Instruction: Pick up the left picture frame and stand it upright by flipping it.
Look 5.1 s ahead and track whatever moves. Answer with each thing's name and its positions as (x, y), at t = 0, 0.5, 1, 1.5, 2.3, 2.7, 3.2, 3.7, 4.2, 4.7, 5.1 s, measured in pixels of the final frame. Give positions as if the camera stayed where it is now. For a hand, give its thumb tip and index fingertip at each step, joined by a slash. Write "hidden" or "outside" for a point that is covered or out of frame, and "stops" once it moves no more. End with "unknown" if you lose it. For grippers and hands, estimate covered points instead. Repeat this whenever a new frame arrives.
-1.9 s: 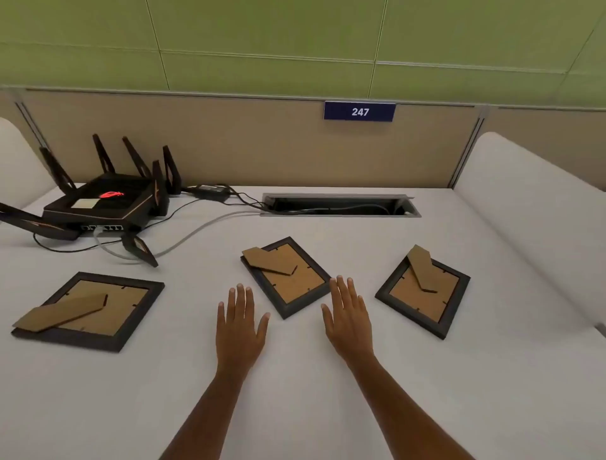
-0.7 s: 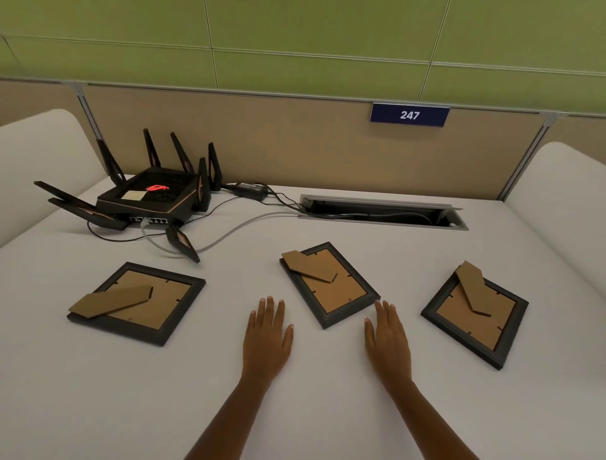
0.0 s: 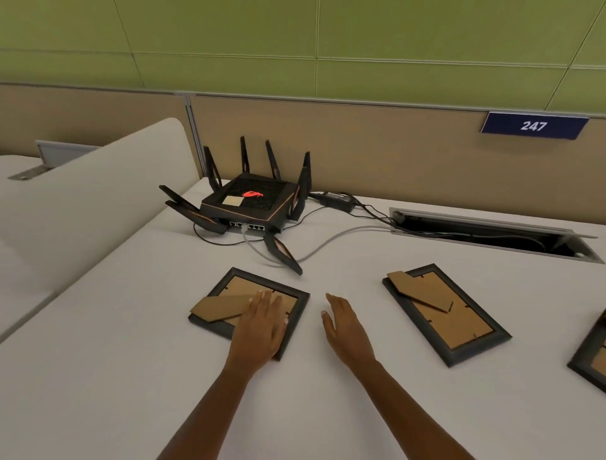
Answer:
dark wooden picture frame with donut print: (252, 311) (249, 311) (250, 312) (258, 288) (302, 271) (320, 263) (321, 275) (326, 285) stops
left hand: (284, 323)/(275, 311) (273, 350)/(273, 308) (267, 339)/(264, 323) (257, 322)/(260, 293) (254, 223)/(271, 226) (272, 258)/(304, 266) (276, 252)/(309, 261) (286, 257)/(317, 269) (280, 244)/(279, 238) (378, 290)/(376, 256) (447, 333)/(412, 300)
right hand: (324, 311)/(328, 292) (298, 294)/(304, 285) (301, 288)/(300, 290) (302, 257)/(299, 263) (330, 264)/(325, 267) (351, 262)/(350, 260) (350, 282)/(348, 274) (353, 293)/(350, 285) (355, 299)/(357, 288) (419, 309)/(417, 301) (476, 324)/(483, 313)

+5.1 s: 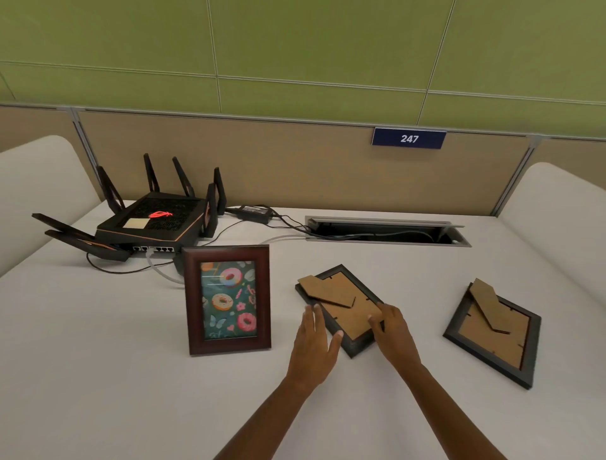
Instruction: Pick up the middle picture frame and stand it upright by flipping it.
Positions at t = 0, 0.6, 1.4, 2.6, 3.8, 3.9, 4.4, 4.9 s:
dark wooden picture frame with flower print: (346, 308) (349, 307) (361, 299) (377, 294) (361, 291) stops
left hand: (344, 327)/(316, 302) (358, 332)/(326, 313) (339, 315)/(330, 311) (319, 282)/(340, 294) (374, 263)/(343, 243) (404, 275)/(377, 248) (460, 324)/(435, 298) (481, 332)/(457, 320)
right hand: (371, 314)/(378, 303) (382, 314)/(386, 312) (410, 306)/(396, 297) (403, 282)/(399, 277) (406, 285)/(401, 277) (424, 289)/(417, 281) (486, 325)/(491, 312) (511, 345)/(521, 334)

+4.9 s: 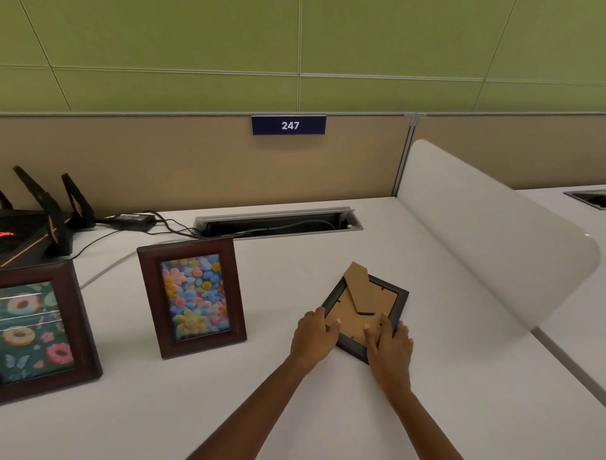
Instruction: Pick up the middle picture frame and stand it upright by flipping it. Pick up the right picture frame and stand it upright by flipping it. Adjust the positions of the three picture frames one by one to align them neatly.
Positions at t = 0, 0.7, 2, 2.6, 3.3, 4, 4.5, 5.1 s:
dark wooden picture frame with Happy Birthday print: (364, 316) (370, 309) (351, 285) (334, 281) (342, 282) stops
left hand: (338, 318)/(324, 309) (334, 310)/(339, 307) (292, 264)/(325, 283) (290, 255)/(319, 259) (297, 271)/(285, 258) (196, 297)/(175, 263) (26, 329)/outside outside/(12, 349)
right hand: (369, 327)/(384, 313) (408, 304)/(395, 302) (385, 281)/(376, 278) (366, 275)/(359, 271) (372, 273)/(380, 258) (227, 285)/(228, 263) (99, 335)/(115, 299) (67, 349)/(76, 335)

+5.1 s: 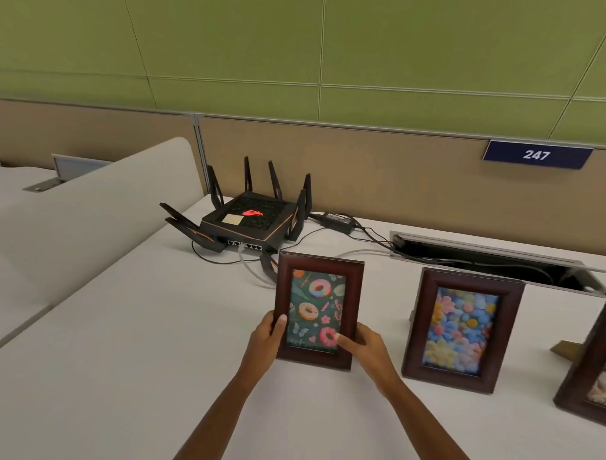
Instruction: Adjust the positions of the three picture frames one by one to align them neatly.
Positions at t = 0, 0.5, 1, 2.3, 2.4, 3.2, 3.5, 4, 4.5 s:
dark wooden picture frame with donut print: (316, 310) (310, 308) (270, 281) (170, 249) stops
left hand: (282, 315)/(287, 316) (271, 310)/(276, 310) (234, 291)/(242, 288) (139, 262)/(147, 265) (138, 263)/(145, 266) (166, 285)/(168, 277) (197, 300)/(196, 282) (292, 274)/(288, 250) (406, 318)/(389, 289)
right hand: (334, 335)/(336, 324) (321, 331)/(319, 312) (283, 294)/(277, 279) (186, 264)/(182, 251) (185, 265)/(182, 253) (217, 299)/(221, 278) (237, 310)/(236, 289) (341, 260)/(342, 233) (515, 289)/(531, 262)

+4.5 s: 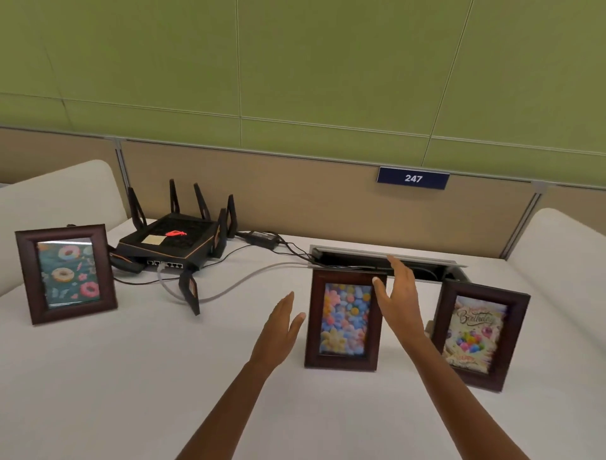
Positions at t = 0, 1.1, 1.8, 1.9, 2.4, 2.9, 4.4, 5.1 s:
dark wooden picture frame with flower print: (346, 320) (344, 322) (335, 297) (333, 285) (326, 265) stops
dark wooden picture frame with Happy Birthday print: (475, 335) (475, 335) (475, 335) (475, 335) (475, 335) (475, 335) (475, 335) (452, 333)
left hand: (302, 313)/(291, 290) (312, 329)/(307, 323) (305, 307)/(297, 300) (303, 296)/(296, 290) (301, 274)/(296, 271) (301, 280)/(296, 278) (403, 313)/(386, 297) (434, 329)/(430, 328)
right hand: (376, 278)/(387, 256) (357, 320)/(350, 311) (346, 301)/(344, 294) (343, 291)/(341, 285) (334, 267)/(334, 262) (333, 275)/(335, 269) (452, 280)/(445, 264) (488, 338)/(477, 331)

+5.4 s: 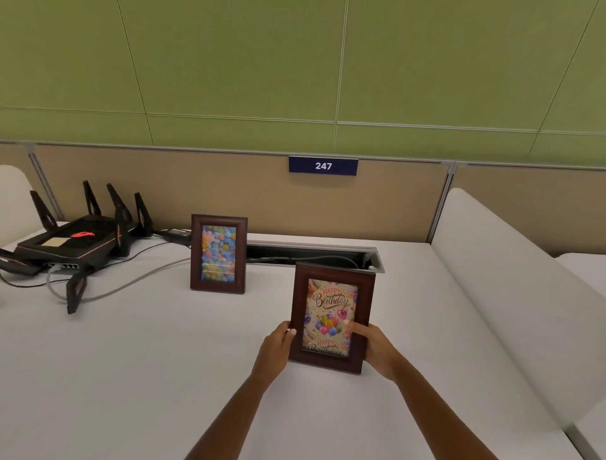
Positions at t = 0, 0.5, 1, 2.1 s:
dark wooden picture frame with Happy Birthday print: (330, 318) (352, 302) (394, 276) (400, 271)
left hand: (292, 329)/(293, 327) (314, 308)/(316, 309) (362, 281)/(362, 282) (367, 292)/(360, 288)
right hand: (342, 326)/(338, 318) (365, 303)/(360, 298) (414, 272)/(406, 271) (413, 282)/(415, 277)

